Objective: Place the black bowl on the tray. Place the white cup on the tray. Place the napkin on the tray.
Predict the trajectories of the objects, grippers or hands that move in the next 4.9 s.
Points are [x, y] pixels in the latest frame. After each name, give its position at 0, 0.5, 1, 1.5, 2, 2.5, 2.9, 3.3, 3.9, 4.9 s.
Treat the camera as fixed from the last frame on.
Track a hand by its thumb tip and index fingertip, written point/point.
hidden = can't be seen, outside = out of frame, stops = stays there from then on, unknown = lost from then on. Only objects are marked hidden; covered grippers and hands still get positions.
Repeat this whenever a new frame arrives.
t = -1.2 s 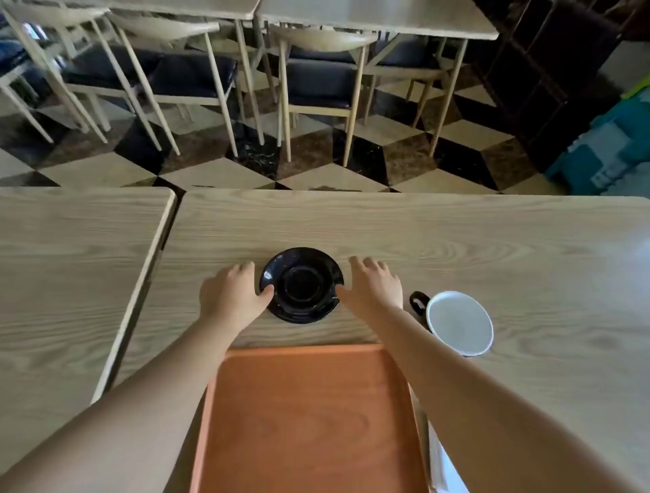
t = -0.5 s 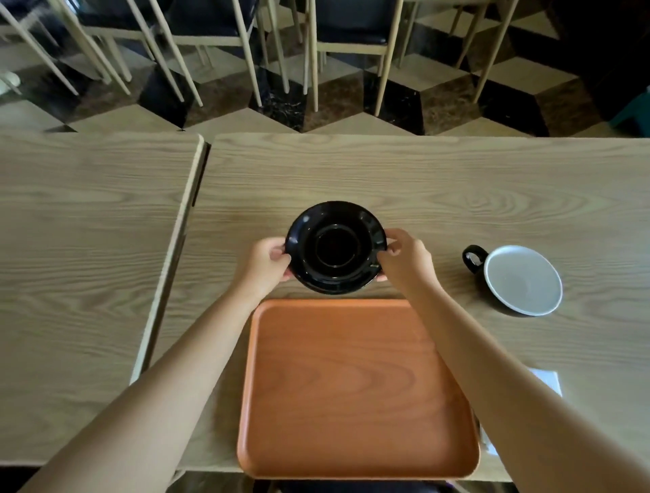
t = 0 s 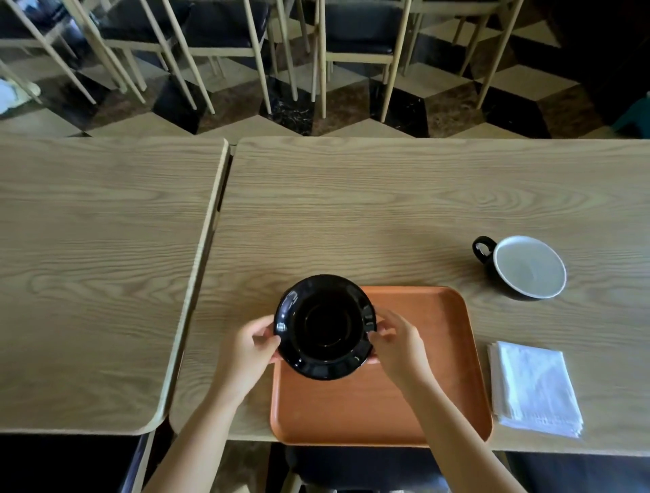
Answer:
white cup with black handle: [527, 267] [527, 267] [527, 267] [527, 267] [521, 266] [442, 280] [429, 306] stops
folded white napkin: [534, 387] [534, 387] [534, 387] [534, 387] [534, 387] [534, 387] [534, 387] [534, 387] [534, 387] [530, 400]
left hand: [275, 337]/[282, 314] [273, 341]/[275, 317] [288, 317]/[283, 303] [488, 285]/[503, 243] [483, 280]/[486, 262] [410, 311]/[410, 292] [401, 341]/[402, 318] [408, 336]/[402, 307] [516, 377]/[497, 356] [494, 400]/[476, 379]
right hand: [375, 336]/[366, 306] [372, 339]/[360, 313] [389, 331]/[382, 321] [534, 306]/[547, 271] [529, 304]/[543, 288] [470, 318]/[469, 288] [459, 343]/[454, 310] [460, 345]/[456, 306] [560, 388]/[570, 366] [573, 399]/[566, 378]

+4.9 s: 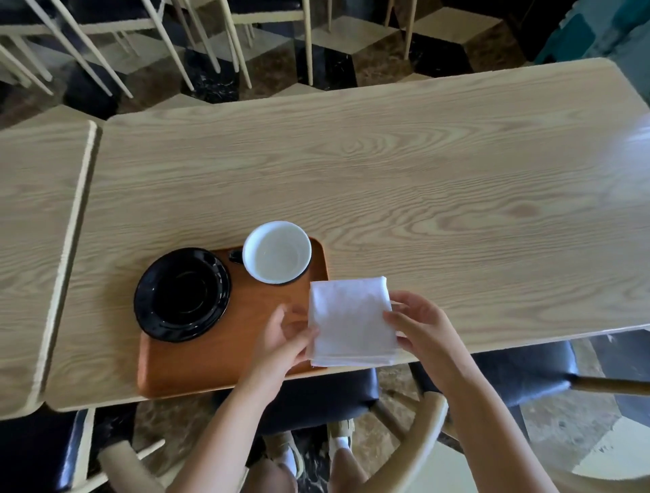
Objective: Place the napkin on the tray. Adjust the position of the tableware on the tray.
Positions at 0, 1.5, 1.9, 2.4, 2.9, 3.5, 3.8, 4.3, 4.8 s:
black saucer-like bowl: [183, 294] [183, 294] [184, 294] [185, 310] [181, 319] [174, 319] stops
white cup with black handle: [276, 253] [276, 253] [276, 253] [276, 253] [276, 253] [276, 253] [276, 253] [278, 264] [276, 267]
folded white napkin: [351, 321] [288, 334] stops
left hand: [319, 327]/[310, 313] [275, 388]/[275, 343] [181, 349]/[183, 318] [163, 379]/[176, 349] [158, 391]/[173, 359] [175, 332]/[181, 314] [245, 251]/[239, 231] [245, 264]/[245, 251] [240, 269]/[230, 244]
right hand: [383, 314]/[376, 297] [303, 354]/[304, 334] [214, 342]/[212, 319] [221, 362]/[210, 337] [206, 372]/[207, 349] [235, 308]/[239, 298] [307, 249]/[317, 226] [309, 257]/[298, 253] [305, 260]/[297, 255]

